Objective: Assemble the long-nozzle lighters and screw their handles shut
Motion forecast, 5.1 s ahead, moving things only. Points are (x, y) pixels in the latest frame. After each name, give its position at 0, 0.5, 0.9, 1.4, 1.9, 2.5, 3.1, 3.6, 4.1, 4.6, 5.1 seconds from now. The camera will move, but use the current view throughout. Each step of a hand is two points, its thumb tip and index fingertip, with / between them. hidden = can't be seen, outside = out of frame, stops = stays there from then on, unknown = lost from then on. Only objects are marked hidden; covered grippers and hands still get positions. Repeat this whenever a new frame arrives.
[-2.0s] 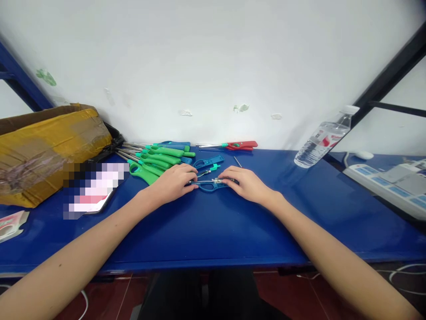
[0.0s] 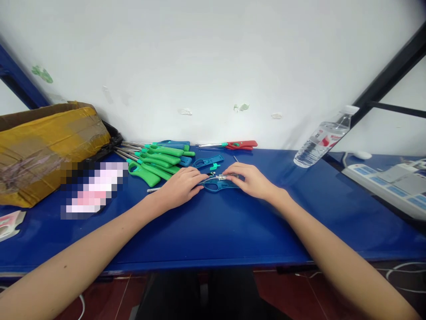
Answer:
left hand: (202, 186)/(209, 180) (193, 184)/(203, 177) (197, 182)/(205, 176) stops

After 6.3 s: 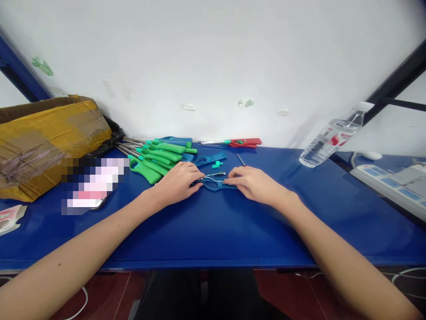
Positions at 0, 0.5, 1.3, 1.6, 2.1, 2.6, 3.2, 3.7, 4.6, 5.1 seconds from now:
right hand: (237, 181)/(223, 185) (231, 182)/(221, 181) (237, 181)/(234, 182) (236, 182)/(233, 181) (238, 177)/(234, 179) (238, 182)/(237, 183) stops

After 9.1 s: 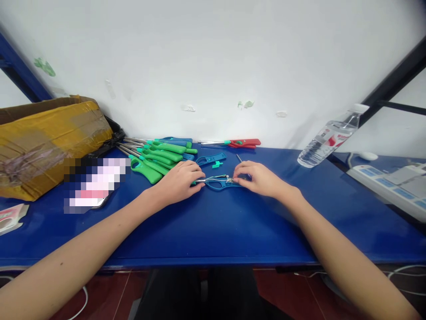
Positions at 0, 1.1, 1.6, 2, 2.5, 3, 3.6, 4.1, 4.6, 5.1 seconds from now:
left hand: (204, 184)/(205, 180) (203, 182)/(204, 183) (203, 183)/(208, 178) (204, 181)/(207, 173) (205, 174)/(208, 163) (205, 172)/(209, 172) (206, 166)/(205, 166) (206, 166)/(205, 166) (210, 171)/(210, 172) (208, 173)/(209, 161)
right hand: (235, 180)/(233, 181) (224, 176)/(218, 178) (225, 169)/(219, 167) (219, 168)/(215, 168) (215, 162)/(215, 161) (208, 173)/(208, 155) (214, 165)/(211, 159) (214, 165)/(211, 161) (212, 170)/(208, 166) (214, 166)/(213, 163)

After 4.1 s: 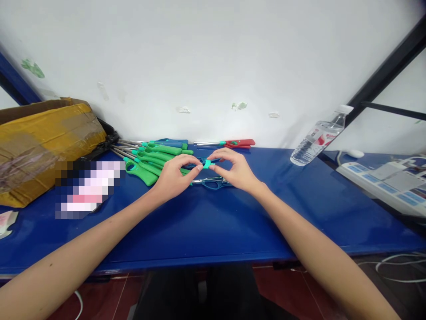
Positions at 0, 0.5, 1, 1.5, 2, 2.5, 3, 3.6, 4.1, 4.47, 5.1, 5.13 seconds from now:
teal plastic trigger: (208, 164) (207, 168) (206, 165) (205, 168) (204, 176) (203, 176) (206, 176) (207, 173) (207, 173) (207, 174) (208, 185) (208, 185)
left hand: (202, 167)/(201, 167) (206, 172)/(206, 173) (204, 174)/(205, 162) (201, 172)/(206, 169) (203, 178)/(204, 177) (202, 179)/(200, 179) (204, 178)/(203, 176) (202, 173)/(204, 175) (207, 180)/(208, 170) (206, 179)/(208, 172) (208, 190)/(209, 187) (208, 190)/(209, 187)
right hand: (210, 166)/(207, 162) (208, 171)/(204, 167) (209, 167)/(208, 163) (215, 164)/(211, 164) (222, 175)/(221, 181) (219, 179)/(219, 179) (220, 180)/(218, 175) (211, 176)/(208, 173) (212, 177)/(210, 175) (217, 171)/(214, 173) (221, 177)/(221, 179) (222, 177)/(221, 178)

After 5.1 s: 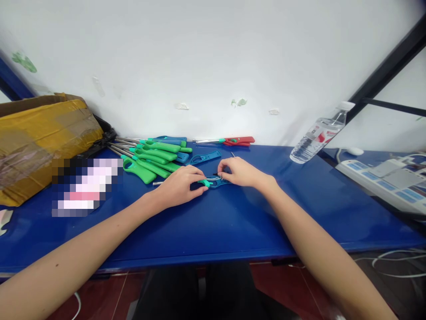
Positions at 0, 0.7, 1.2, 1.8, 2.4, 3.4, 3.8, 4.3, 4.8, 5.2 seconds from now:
teal plastic trigger: (206, 183) (207, 183) (206, 183) (206, 183) (207, 183) (211, 176) (212, 177) stops
left hand: (206, 188)/(208, 185) (206, 188)/(208, 185) (207, 188)/(208, 185) (207, 188)/(207, 184) (207, 188)/(209, 184) (211, 180)/(213, 172) (212, 181)/(215, 177) (212, 183)/(214, 180) stops
right hand: (220, 174)/(220, 176) (219, 173)/(218, 176) (218, 168)/(213, 170) (223, 182)/(217, 179) (223, 179)/(222, 180) (221, 178)/(221, 178) (220, 180)/(221, 181) (218, 181)/(217, 176) (220, 182)/(219, 184) (220, 182)/(216, 185)

